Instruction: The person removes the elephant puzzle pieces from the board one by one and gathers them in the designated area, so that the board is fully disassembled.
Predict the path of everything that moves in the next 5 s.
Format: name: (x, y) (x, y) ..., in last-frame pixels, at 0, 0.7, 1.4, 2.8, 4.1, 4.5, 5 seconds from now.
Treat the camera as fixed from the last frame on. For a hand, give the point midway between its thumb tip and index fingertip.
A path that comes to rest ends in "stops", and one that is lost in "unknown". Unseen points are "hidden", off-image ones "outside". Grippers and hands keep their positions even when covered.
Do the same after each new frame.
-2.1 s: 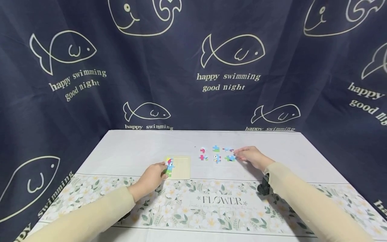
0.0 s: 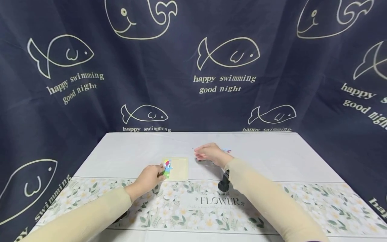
right hand: (199, 152) (186, 156) (182, 158) (175, 159) stops

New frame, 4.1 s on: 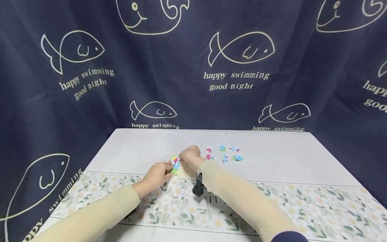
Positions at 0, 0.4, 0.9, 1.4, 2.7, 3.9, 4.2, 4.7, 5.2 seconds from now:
yellow and pink puzzle piece: (175, 160) (175, 159) (175, 160) (175, 159) (181, 157) (206, 148) (214, 145) (227, 143) (240, 141)
right hand: (185, 157) (186, 156) (186, 157) (184, 158) (188, 157) (213, 149) (221, 145) (235, 143) (247, 141)

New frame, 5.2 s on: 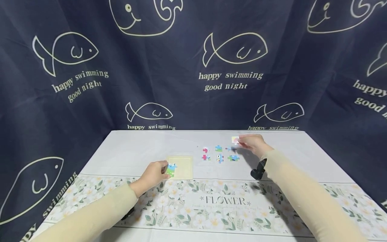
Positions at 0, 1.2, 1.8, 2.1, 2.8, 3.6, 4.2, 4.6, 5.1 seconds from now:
yellow and pink puzzle piece: (235, 141) (242, 148) (242, 149) (243, 149) hidden hidden hidden (242, 148) (242, 148)
right hand: (243, 140) (251, 147) (251, 146) (249, 145) (241, 143) (224, 142) (212, 144) (206, 145) (195, 150)

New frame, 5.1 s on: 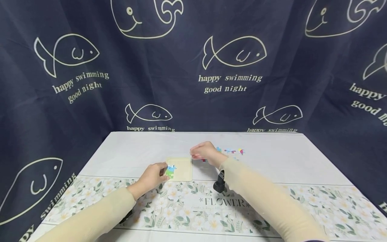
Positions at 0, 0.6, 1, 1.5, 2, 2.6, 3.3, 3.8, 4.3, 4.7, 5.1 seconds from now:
blue and white puzzle piece: (171, 168) (171, 168) (171, 168) (171, 168) (171, 168) (171, 168) (171, 168) (171, 167) (171, 167) (172, 165) (177, 162)
right hand: (194, 153) (183, 163) (180, 165) (178, 166) (176, 166) (176, 165) (176, 165) (177, 165) (177, 165) (179, 162) (183, 159)

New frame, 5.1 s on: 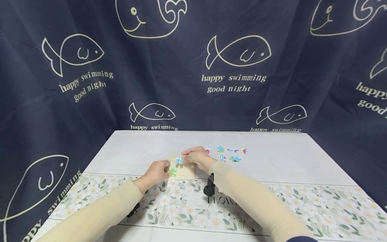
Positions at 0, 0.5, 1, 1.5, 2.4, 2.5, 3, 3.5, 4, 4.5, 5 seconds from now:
blue and white puzzle piece: (180, 161) (190, 157) (198, 153) (207, 151) (225, 148) (229, 149) (240, 153) (246, 159) stops
right hand: (186, 158) (197, 154) (205, 150) (215, 149) (234, 147) (237, 147) (247, 151) (255, 157) (255, 157) (256, 153) (253, 151)

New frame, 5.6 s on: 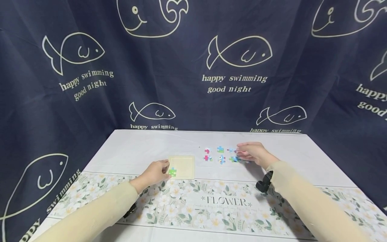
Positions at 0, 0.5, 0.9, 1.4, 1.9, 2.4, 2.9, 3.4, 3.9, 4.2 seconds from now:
green puzzle piece: (173, 172) (173, 172) (173, 172) (173, 172) (173, 172) (173, 172) (171, 170) (171, 170) (175, 166) (180, 165)
right hand: (242, 148) (225, 147) (210, 149) (195, 156) (183, 162) (178, 168) (176, 168) (176, 168) (180, 163) (185, 162)

